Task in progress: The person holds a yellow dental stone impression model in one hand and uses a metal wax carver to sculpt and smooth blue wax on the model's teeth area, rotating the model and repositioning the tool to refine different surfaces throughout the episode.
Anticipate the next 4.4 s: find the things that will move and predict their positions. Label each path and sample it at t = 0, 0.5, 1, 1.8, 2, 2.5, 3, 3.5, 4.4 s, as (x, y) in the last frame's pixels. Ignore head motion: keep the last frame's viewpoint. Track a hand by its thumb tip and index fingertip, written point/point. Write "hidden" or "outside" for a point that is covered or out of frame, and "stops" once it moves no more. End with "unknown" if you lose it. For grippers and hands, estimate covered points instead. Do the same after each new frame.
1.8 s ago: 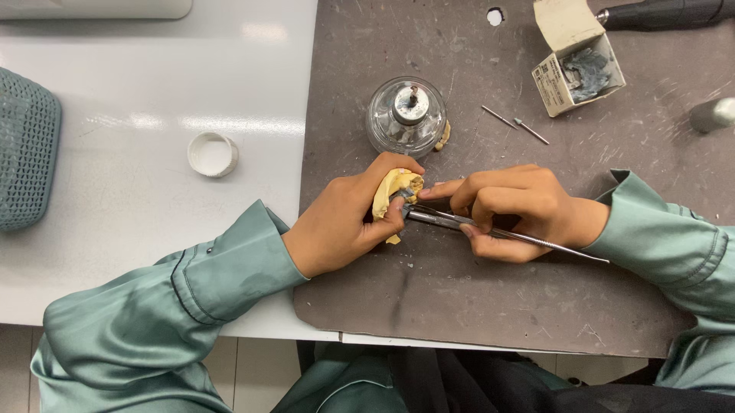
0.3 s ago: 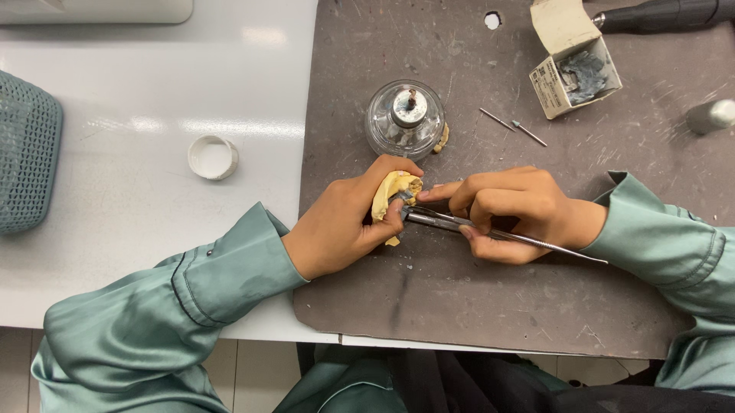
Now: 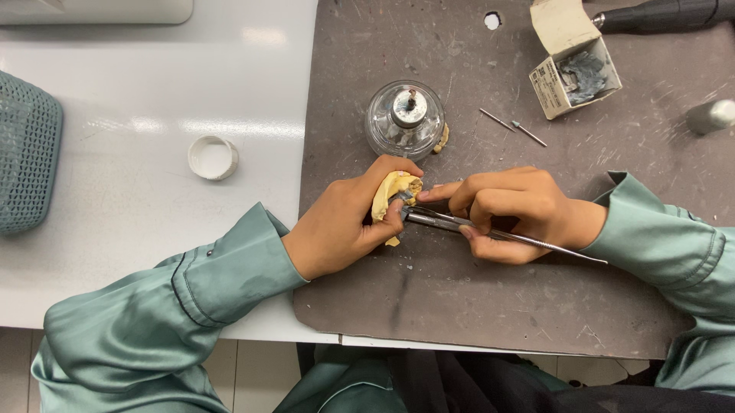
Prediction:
yellow dental model with blue wax: (396, 195) (396, 195) (395, 196) (394, 196) (395, 194) (394, 194) (393, 196) (394, 194) (381, 197)
metal wax carver: (508, 234) (507, 234) (529, 201) (499, 144) (497, 143) stops
left hand: (404, 208)/(415, 172) (405, 207)/(414, 173) (402, 208)/(413, 172) (403, 207)/(414, 172) (402, 207)/(413, 171) (402, 207)/(413, 171) (401, 207)/(413, 171) (403, 207)/(414, 171) (390, 200)/(415, 182)
right hand: (464, 230)/(494, 231) (464, 228)/(493, 230) (493, 189)/(512, 190) (500, 147)/(505, 128) (498, 148)/(507, 130) stops

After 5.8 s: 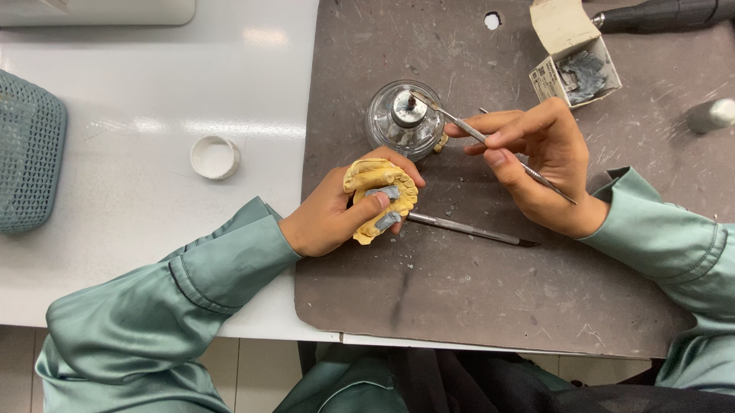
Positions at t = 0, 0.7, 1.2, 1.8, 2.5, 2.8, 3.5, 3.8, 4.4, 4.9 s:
yellow dental model with blue wax: (382, 197) (383, 196) (383, 196) (384, 196) (349, 167) (350, 167) (349, 166) (349, 165) (369, 175) (373, 181)
metal wax carver: (494, 147) (495, 146) (494, 147) (494, 147) (475, 207) (468, 213) (465, 207) (485, 197) (479, 157) (478, 156)
left hand: (394, 198)/(416, 182) (395, 194)/(416, 182) (394, 195)/(416, 182) (394, 194)/(415, 183) (356, 169)/(382, 146) (359, 169)/(384, 146) (356, 164)/(381, 142) (358, 162)/(377, 138) (376, 173)/(392, 149) (380, 180)/(386, 150)
right hand: (496, 151)/(503, 132) (495, 149)/(503, 132) (493, 150)/(503, 132) (494, 152)/(504, 134) (467, 209)/(469, 200) (454, 217)/(456, 207) (458, 215)/(461, 205) (473, 193)/(484, 188) (476, 167)/(485, 152) (478, 165)/(486, 153)

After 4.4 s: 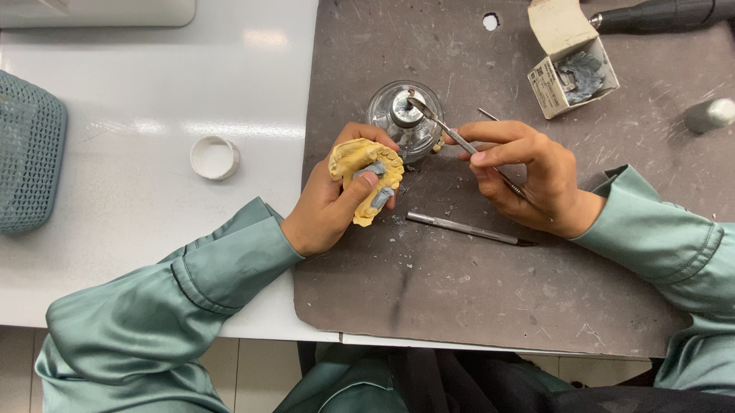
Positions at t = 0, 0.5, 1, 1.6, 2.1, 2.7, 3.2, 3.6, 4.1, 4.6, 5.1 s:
yellow dental model with blue wax: (369, 176) (372, 181) (380, 188) (385, 195) (382, 190) (385, 189) stops
metal wax carver: (478, 157) (477, 157) (484, 215) (484, 221) (481, 219) (498, 232) stops
left hand: (376, 173)/(391, 149) (379, 180)/(385, 150) (386, 186)/(398, 157) (387, 195)/(396, 164) (385, 192)/(393, 158) (389, 187)/(401, 156) (390, 191)/(399, 156) stops
right hand: (475, 167)/(484, 152) (477, 165)/(484, 153) (474, 222)/(481, 210) (480, 227)/(485, 217) (476, 226)/(480, 216) (464, 232)/(481, 222) (465, 236)/(482, 230) (466, 234)/(481, 227) (466, 233)/(482, 225) (467, 231)/(482, 224) (464, 233)/(486, 228)

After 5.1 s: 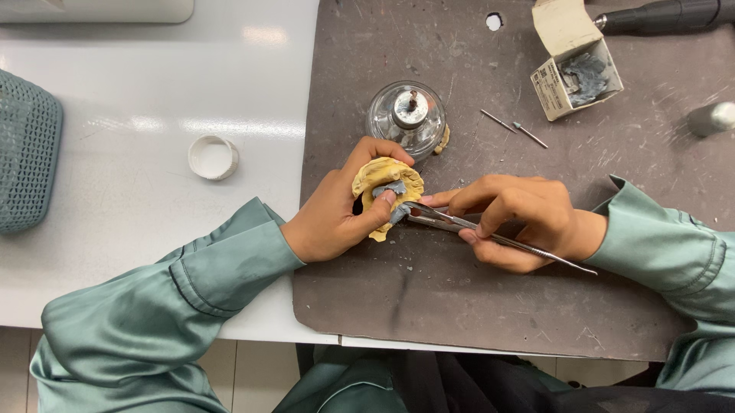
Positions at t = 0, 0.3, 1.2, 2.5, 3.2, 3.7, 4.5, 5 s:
metal wax carver: (501, 237) (501, 239) (497, 244) (499, 246) (498, 246) (495, 250) stops
right hand: (465, 236)/(487, 231) (464, 236)/(487, 232) (461, 241)/(484, 239) (461, 241)/(486, 238) (460, 239)/(483, 238) (459, 245)/(485, 241) stops

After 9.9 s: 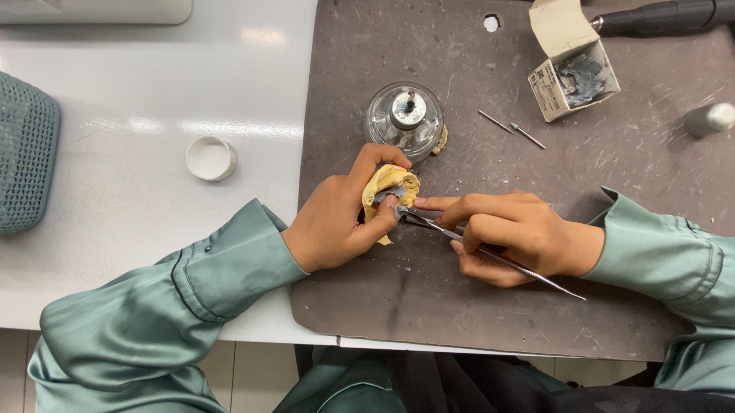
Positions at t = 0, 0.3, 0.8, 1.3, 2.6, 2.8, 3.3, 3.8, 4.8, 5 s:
yellow dental model with blue wax: (390, 197) (390, 198) (390, 197) (390, 197) (387, 205) (388, 206) (389, 204) (363, 187) (380, 192) (379, 193)
metal wax carver: (493, 254) (493, 254) (494, 256) (493, 252) (511, 188) (498, 162) (490, 151) (494, 168) (475, 221) (474, 222)
left hand: (391, 203)/(400, 161) (392, 202)/(400, 161) (393, 204)/(400, 161) (393, 204)/(400, 161) (393, 205)/(409, 175) (393, 206)/(409, 177) (395, 204)/(411, 175) (371, 181)/(382, 152) (383, 192)/(394, 159) (382, 191)/(393, 158)
right hand: (455, 248)/(482, 247) (455, 249)/(482, 248) (456, 251)/(483, 250) (455, 245)/(480, 245) (479, 177)/(502, 160) (487, 166)/(495, 144) (492, 159)/(500, 137) (491, 168)/(501, 147) (459, 227)/(474, 216) (456, 225)/(476, 216)

